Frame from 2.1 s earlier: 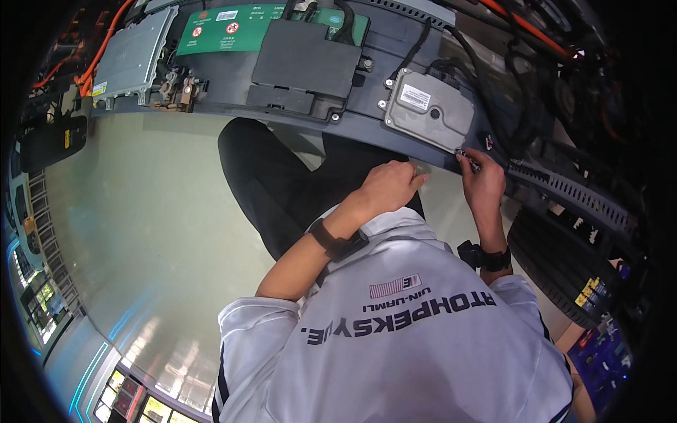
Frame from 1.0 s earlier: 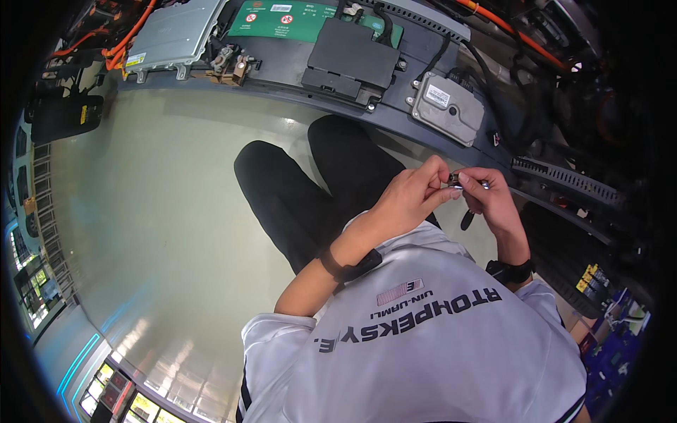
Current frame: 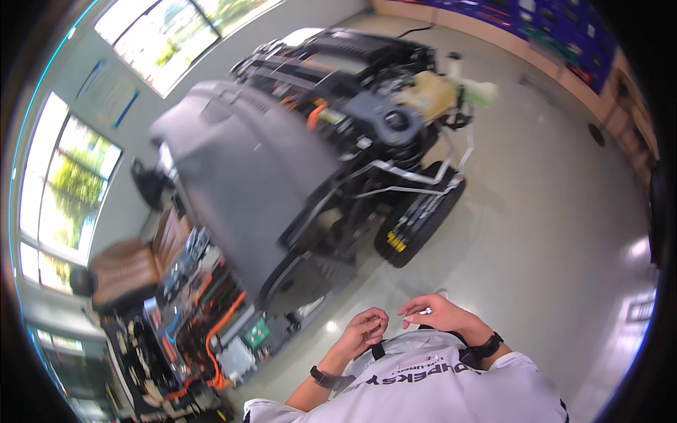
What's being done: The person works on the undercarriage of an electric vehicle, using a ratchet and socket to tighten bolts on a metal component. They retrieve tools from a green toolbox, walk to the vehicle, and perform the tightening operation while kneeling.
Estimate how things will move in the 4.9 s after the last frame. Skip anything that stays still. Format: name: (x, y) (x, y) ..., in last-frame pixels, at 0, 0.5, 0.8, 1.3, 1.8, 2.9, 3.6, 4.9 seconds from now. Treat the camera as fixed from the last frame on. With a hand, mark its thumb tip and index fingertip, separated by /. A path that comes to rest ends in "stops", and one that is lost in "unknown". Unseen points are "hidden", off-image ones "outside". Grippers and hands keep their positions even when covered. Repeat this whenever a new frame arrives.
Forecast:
chrome ratchet wrench with black handle: (425, 312) (555, 179) (575, 135) (587, 96) (584, 73) hidden hidden (568, 28)
left hand: (377, 322)/(382, 321) (545, 181)/(544, 187) (585, 143)/(582, 147) (580, 91)/(580, 94) (579, 72)/(577, 74) (549, 38)/(547, 37) (549, 37)/(547, 37) (568, 31)/(566, 29)
right hand: (408, 324)/(399, 321) (551, 172)/(547, 174) (588, 141)/(587, 145) (584, 91)/(583, 95) (582, 70)/(582, 73) (582, 66)/(583, 68) (581, 60)/(582, 62) (569, 29)/(567, 27)

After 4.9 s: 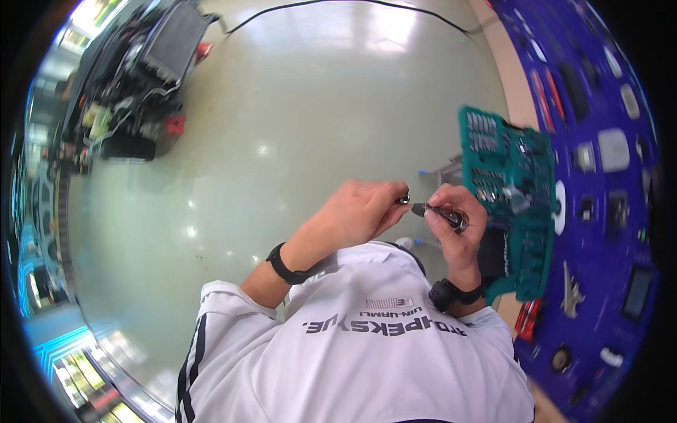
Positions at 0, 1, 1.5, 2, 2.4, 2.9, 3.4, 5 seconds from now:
chrome ratchet wrench with black handle: (444, 216) (137, 102) (92, 148) (69, 168) (60, 189) (56, 200) (60, 183) (106, 152)
small chrome socket: (403, 199) (123, 129) (90, 161) (69, 179) (60, 197) (58, 204) hidden hidden
small chrome socket: hidden (121, 137) (86, 167) (69, 185) hidden hidden hidden hidden
left hand: (402, 207)/(401, 194) (120, 131)/(122, 126) (87, 167)/(89, 163) (67, 182)/(69, 181) (60, 200)/(61, 199) (58, 205)/(60, 206) (58, 183)/(61, 187) (108, 153)/(110, 150)
right hand: (426, 215)/(433, 201) (132, 112)/(132, 112) (90, 155)/(90, 156) (67, 174)/(67, 175) (59, 194)/(60, 194) (56, 203)/(57, 204) (60, 182)/(59, 183) (108, 148)/(108, 150)

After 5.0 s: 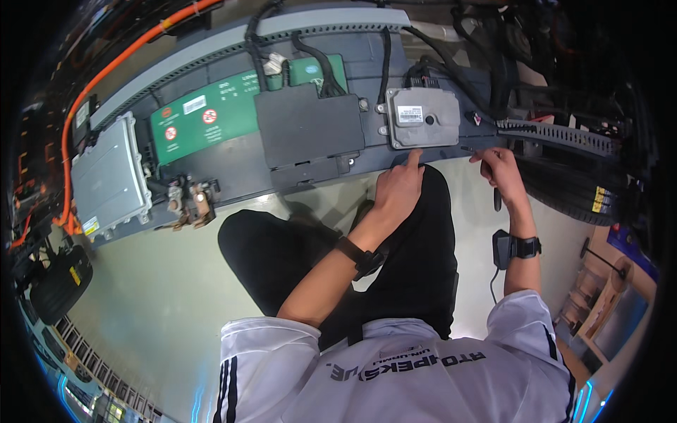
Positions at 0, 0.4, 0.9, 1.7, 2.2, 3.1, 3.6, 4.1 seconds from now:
chrome ratchet wrench with black handle: (494, 180) (490, 155) (470, 134) (476, 135) (494, 205) (525, 221) (521, 224) (515, 224)
small chrome socket: hidden (464, 140) (455, 138) (460, 139) (495, 203) (485, 204) hidden hidden
left hand: (422, 170)/(417, 154) (416, 189)/(423, 155) (442, 173)/(438, 152) (435, 156)/(433, 137) (497, 220)/(500, 201) (482, 211)/(480, 200) (477, 221)/(469, 219) (473, 220)/(465, 216)
right hand: (481, 152)/(475, 164) (475, 139)/(477, 153) (467, 143)/(472, 137) (469, 145)/(471, 140) (503, 202)/(473, 190) (517, 207)/(498, 209) (508, 210)/(501, 218) (503, 208)/(496, 221)

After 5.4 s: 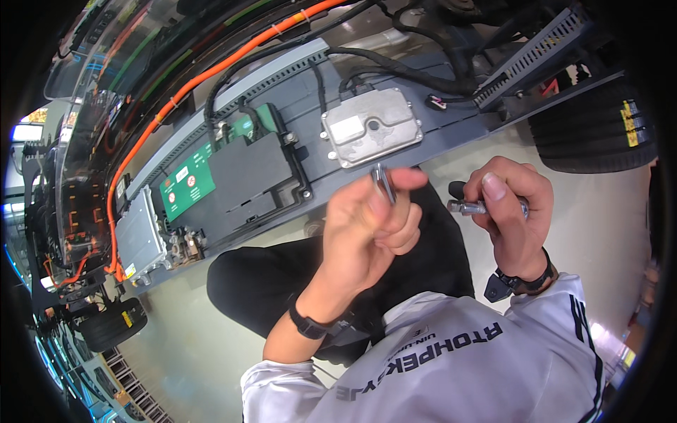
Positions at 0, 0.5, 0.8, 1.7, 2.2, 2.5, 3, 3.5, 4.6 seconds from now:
chrome ratchet wrench with black handle: (495, 207) (475, 202) (478, 183) (455, 192) (473, 181) (457, 190) (449, 207) (425, 214) (432, 219)
small chrome socket: (383, 184) (374, 168) (376, 164) (402, 179) (434, 173) (441, 154) (446, 131) (433, 131) (427, 132)
small chrome socket: hidden (372, 218) (370, 216) (383, 210) hidden hidden hidden hidden hidden
left hand: (382, 193)/(422, 167) (345, 164)/(402, 134) (351, 161)/(408, 139) (379, 163)/(416, 177) (423, 167)/(430, 177) (447, 193)/(441, 193) (444, 229)/(428, 240) (427, 237)/(412, 251) (439, 244)/(423, 257)
right hand: (480, 185)/(468, 198) (428, 189)/(422, 157) (434, 173)/(419, 141) (415, 185)/(409, 161) (439, 180)/(435, 164) (446, 157)/(441, 154) (451, 136)/(440, 131) (436, 130)/(432, 123) (434, 133)/(425, 126)

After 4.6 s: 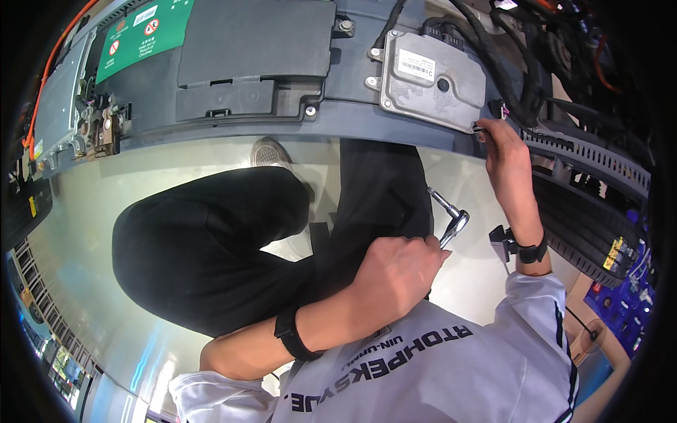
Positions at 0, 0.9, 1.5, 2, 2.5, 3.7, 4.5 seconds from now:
chrome ratchet wrench with black handle: (453, 227) (453, 235) (449, 234) (424, 216) (427, 318) hidden (605, 362)
small chrome socket: (479, 130) (440, 124) (391, 101) (394, 103) (414, 96) hidden hidden
left hand: (447, 258)/(423, 264) (446, 263)/(423, 268) (435, 265)/(419, 267) (400, 260)/(403, 260) (438, 354)/(406, 368) unknown
right hand: (485, 136)/(483, 123) (448, 128)/(449, 117) (405, 105)/(400, 95) (404, 110)/(407, 102) (423, 111)/(425, 92) unknown

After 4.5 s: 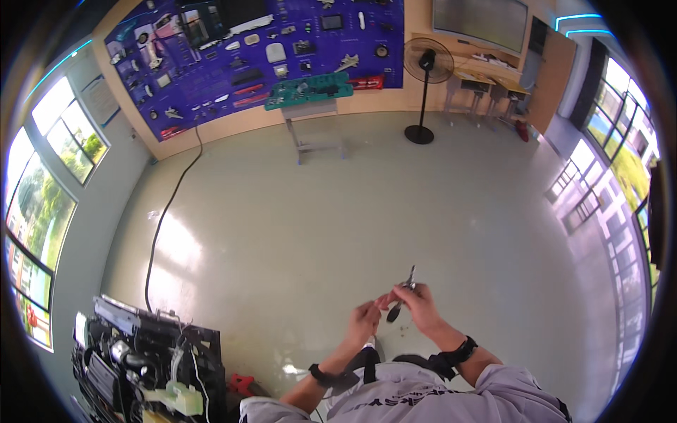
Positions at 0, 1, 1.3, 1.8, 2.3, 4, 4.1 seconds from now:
chrome ratchet wrench with black handle: (402, 296) (310, 113) (316, 91) (308, 82) (334, 89) (335, 98) (335, 99)
small chrome socket: hidden hidden hidden hidden (295, 86) (299, 55) (299, 55)
left hand: (378, 307)/(384, 310) (306, 116)/(309, 115) (308, 92)/(312, 95) (301, 82)/(303, 84) (294, 85)/(294, 87) (299, 55)/(301, 55) (300, 55)/(301, 55)
right hand: (396, 289)/(388, 301) (307, 114)/(311, 115) (311, 92)/(314, 93) (305, 82)/(307, 83) (328, 90)/(330, 93) (329, 100)/(330, 101) (329, 101)/(330, 102)

